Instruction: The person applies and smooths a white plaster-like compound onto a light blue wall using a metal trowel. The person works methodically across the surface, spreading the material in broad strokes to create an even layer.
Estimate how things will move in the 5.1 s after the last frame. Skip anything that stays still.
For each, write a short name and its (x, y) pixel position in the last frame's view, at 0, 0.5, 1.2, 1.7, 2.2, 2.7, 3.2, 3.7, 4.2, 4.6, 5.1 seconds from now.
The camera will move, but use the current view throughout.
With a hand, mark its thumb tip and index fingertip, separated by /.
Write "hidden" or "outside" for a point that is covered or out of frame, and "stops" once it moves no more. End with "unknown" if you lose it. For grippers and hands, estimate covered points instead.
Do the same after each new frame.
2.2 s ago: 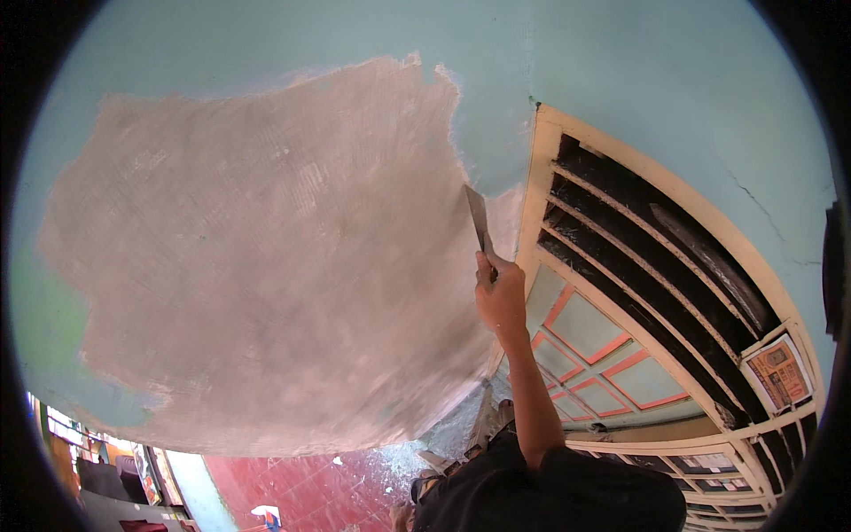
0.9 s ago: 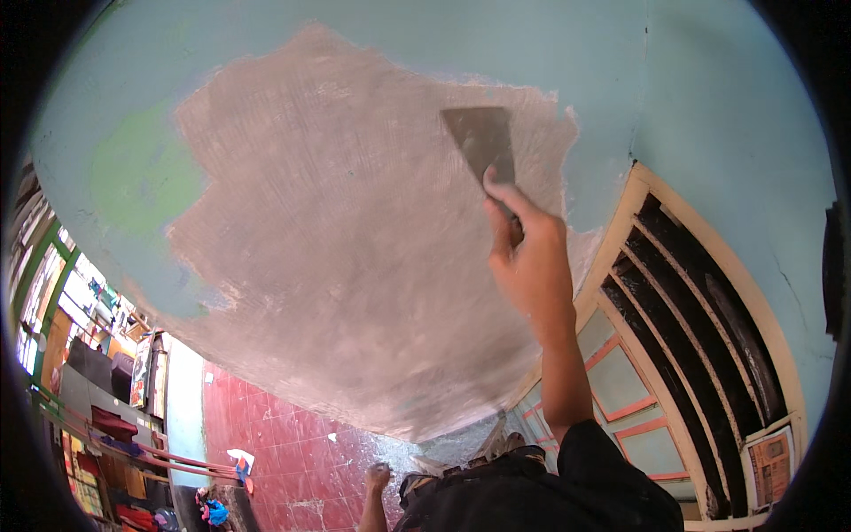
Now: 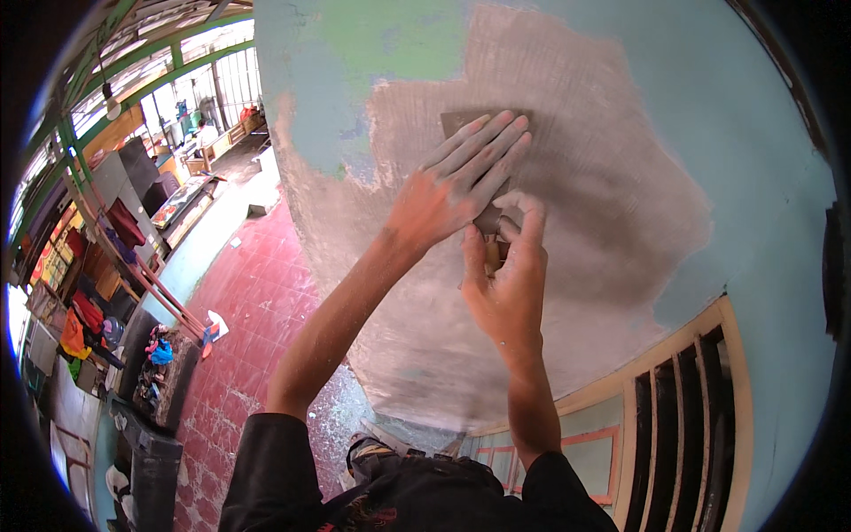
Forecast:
metal scraper with wooden handle: (492, 197) (479, 180) (484, 175) (478, 181) (487, 102) (483, 186) (488, 174) (481, 169) (485, 170) (480, 175) (481, 140)
left hand: (492, 174)/(528, 133) (492, 148)/(520, 104) (494, 128)/(511, 89) (484, 139)/(509, 110) (490, 68)/(517, 22) (487, 150)/(516, 107) (492, 131)/(517, 92) (488, 129)/(514, 90) (488, 145)/(512, 103) (486, 150)/(510, 111) (487, 115)/(511, 72)
right hand: (473, 231)/(503, 188) (470, 222)/(494, 174) (475, 218)/(500, 172) (466, 222)/(486, 181) (476, 136)/(502, 95) (475, 226)/(498, 186) (479, 218)/(502, 174) (472, 210)/(490, 172) (478, 211)/(490, 182) (469, 218)/(482, 199) (468, 182)/(484, 157)

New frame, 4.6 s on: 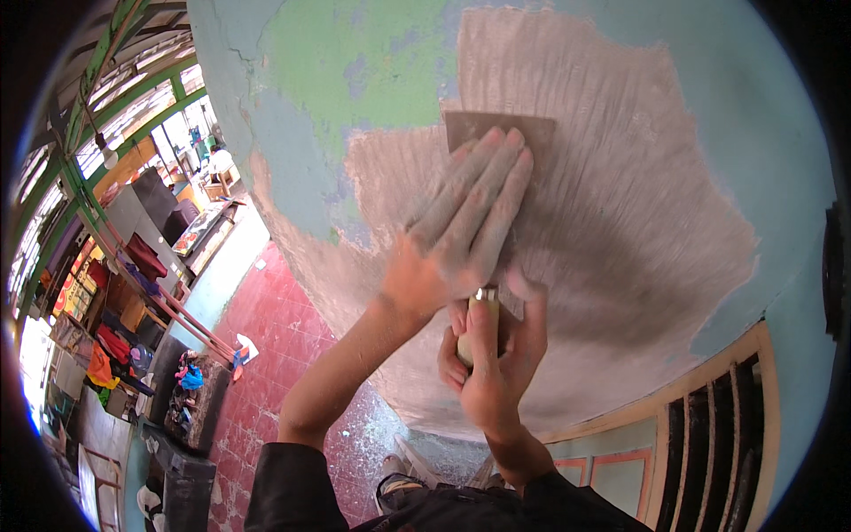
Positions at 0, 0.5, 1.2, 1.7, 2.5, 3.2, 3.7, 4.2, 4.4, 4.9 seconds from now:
metal scraper with wooden handle: (489, 242) (487, 198) (490, 227) (496, 205) (494, 226) (500, 201) (491, 200) (486, 183) (490, 182) (490, 155)
left hand: (496, 203)/(523, 151) (493, 158)/(518, 98) (494, 186)/(526, 139) (503, 162)/(530, 103) (506, 175)/(538, 128) (513, 155)/(540, 105) (514, 159)/(536, 105) (506, 135)/(528, 72) (516, 137)/(539, 78) (506, 120)/(538, 61)
right hand: (477, 302)/(494, 270) (472, 261)/(492, 216) (475, 281)/(499, 234) (483, 257)/(506, 202) (482, 274)/(507, 226) (483, 250)/(506, 198) (477, 259)/(501, 201) (467, 229)/(495, 174) (477, 226)/(498, 174) (479, 213)/(502, 153)

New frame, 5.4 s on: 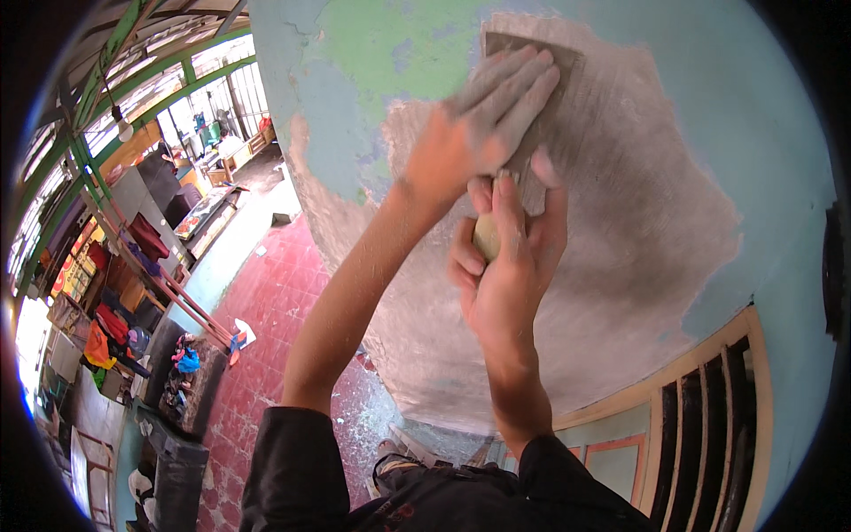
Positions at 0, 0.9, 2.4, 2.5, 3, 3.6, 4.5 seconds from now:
metal scraper with wooden handle: (513, 148) (509, 123) (500, 190) (503, 193) (505, 163) (503, 147) (502, 147)
left hand: (525, 112)/(550, 73) (527, 101)/(550, 49) (513, 155)/(531, 116) (516, 153)/(534, 117) (516, 127)/(533, 88) (505, 119)/(533, 79) (511, 113)/(541, 71)
right hand: (508, 179)/(520, 143) (515, 144)/(521, 123) (481, 249)/(500, 205) (488, 245)/(507, 206) (488, 214)/(503, 177) (488, 202)/(505, 162) (485, 191)/(499, 151)

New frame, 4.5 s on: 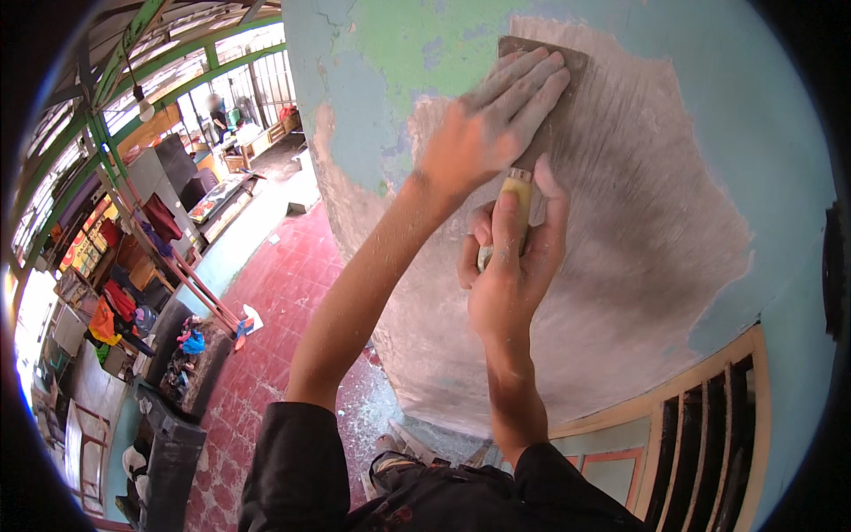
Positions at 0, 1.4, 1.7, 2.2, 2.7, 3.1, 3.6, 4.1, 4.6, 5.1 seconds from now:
metal scraper with wooden handle: (527, 150) (523, 139) (523, 159) (513, 227) (507, 214) (507, 204) (510, 207) (510, 175) (513, 191) (518, 197)
left hand: (536, 118)/(568, 79) (532, 106)/(559, 66) (540, 129)/(562, 87) (526, 187)/(547, 151) (521, 177)/(541, 141) (518, 171)/(541, 135) (529, 158)/(545, 129) (519, 139)/(546, 100) (529, 154)/(552, 121) (529, 145)/(553, 116)
right hand: (508, 191)/(523, 154) (503, 176)/(520, 138) (512, 203)/(524, 164) (488, 282)/(509, 236) (483, 271)/(500, 233) (485, 258)/(503, 222) (483, 263)/(499, 235) (481, 239)/(499, 207) (486, 250)/(504, 219) (497, 253)/(511, 223)

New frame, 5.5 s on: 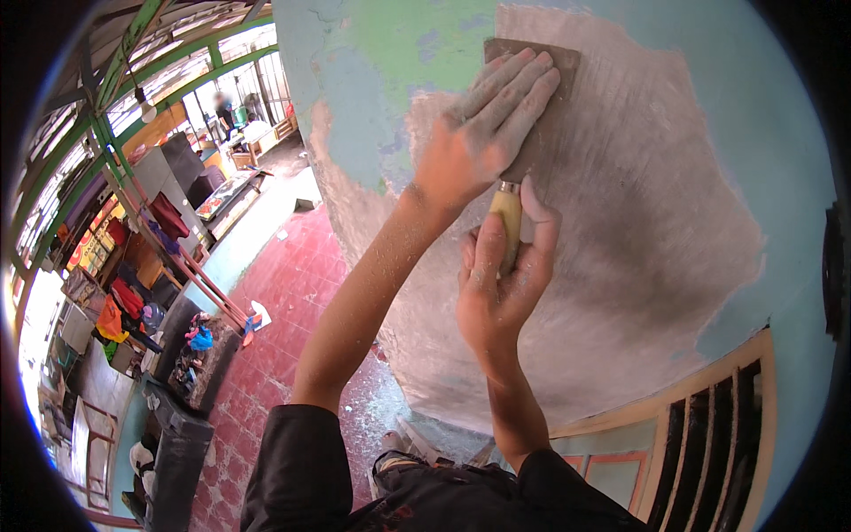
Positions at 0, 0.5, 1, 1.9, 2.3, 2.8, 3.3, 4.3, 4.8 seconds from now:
metal scraper with wooden handle: (515, 160) (511, 185) (508, 155) (509, 159) (518, 149) (517, 159) (516, 125) (520, 149) (520, 137)
left hand: (524, 121)/(550, 82) (520, 138)/(548, 100) (523, 111)/(547, 72) (522, 116)/(548, 75) (536, 104)/(563, 66) (532, 114)/(559, 73) (531, 85)/(554, 42) (528, 103)/(554, 62) (530, 99)/(557, 52)
right hand: (487, 219)/(503, 188) (487, 243)/(507, 207) (482, 216)/(499, 179) (483, 218)/(501, 182) (492, 211)/(511, 173) (490, 208)/(508, 175) (492, 190)/(510, 153) (499, 204)/(513, 165) (497, 193)/(513, 162)

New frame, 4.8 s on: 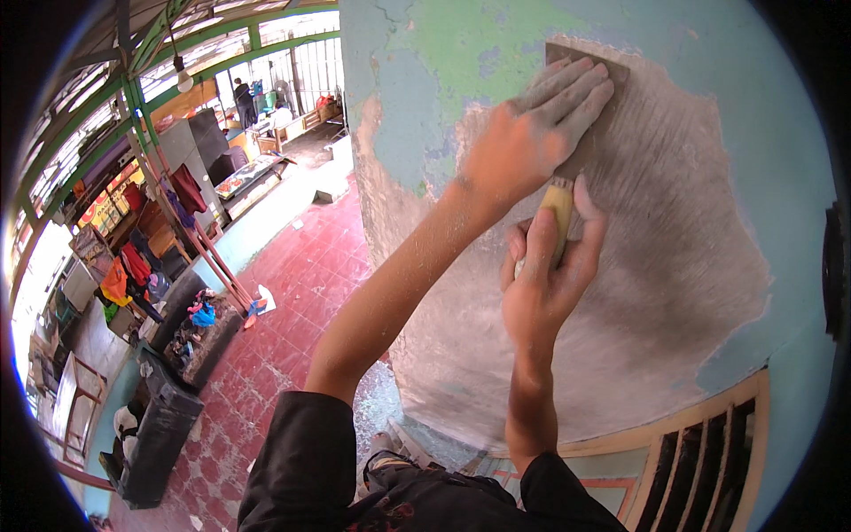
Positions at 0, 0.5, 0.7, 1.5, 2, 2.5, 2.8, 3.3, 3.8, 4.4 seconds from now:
metal scraper with wooden handle: (568, 160) (539, 253) (530, 258) (533, 254) (538, 226) (536, 220) (539, 195) (542, 222) (540, 223) (542, 209)
left hand: (579, 125)/(610, 85) (556, 228)/(574, 181) (545, 230)/(562, 186) (537, 222)/(558, 180) (547, 190)/(570, 150) (540, 180)/(570, 139) (544, 157)/(572, 116) (545, 176)/(576, 138) (552, 184)/(579, 143) (542, 170)/(575, 129)
right hand: (542, 209)/(557, 182) (521, 300)/(533, 267) (512, 307)/(524, 275) (514, 307)/(530, 275) (517, 286)/(533, 249) (506, 276)/(529, 247) (507, 254)/(525, 224) (517, 272)/(535, 245) (514, 272)/(529, 247) (515, 265)/(530, 234)

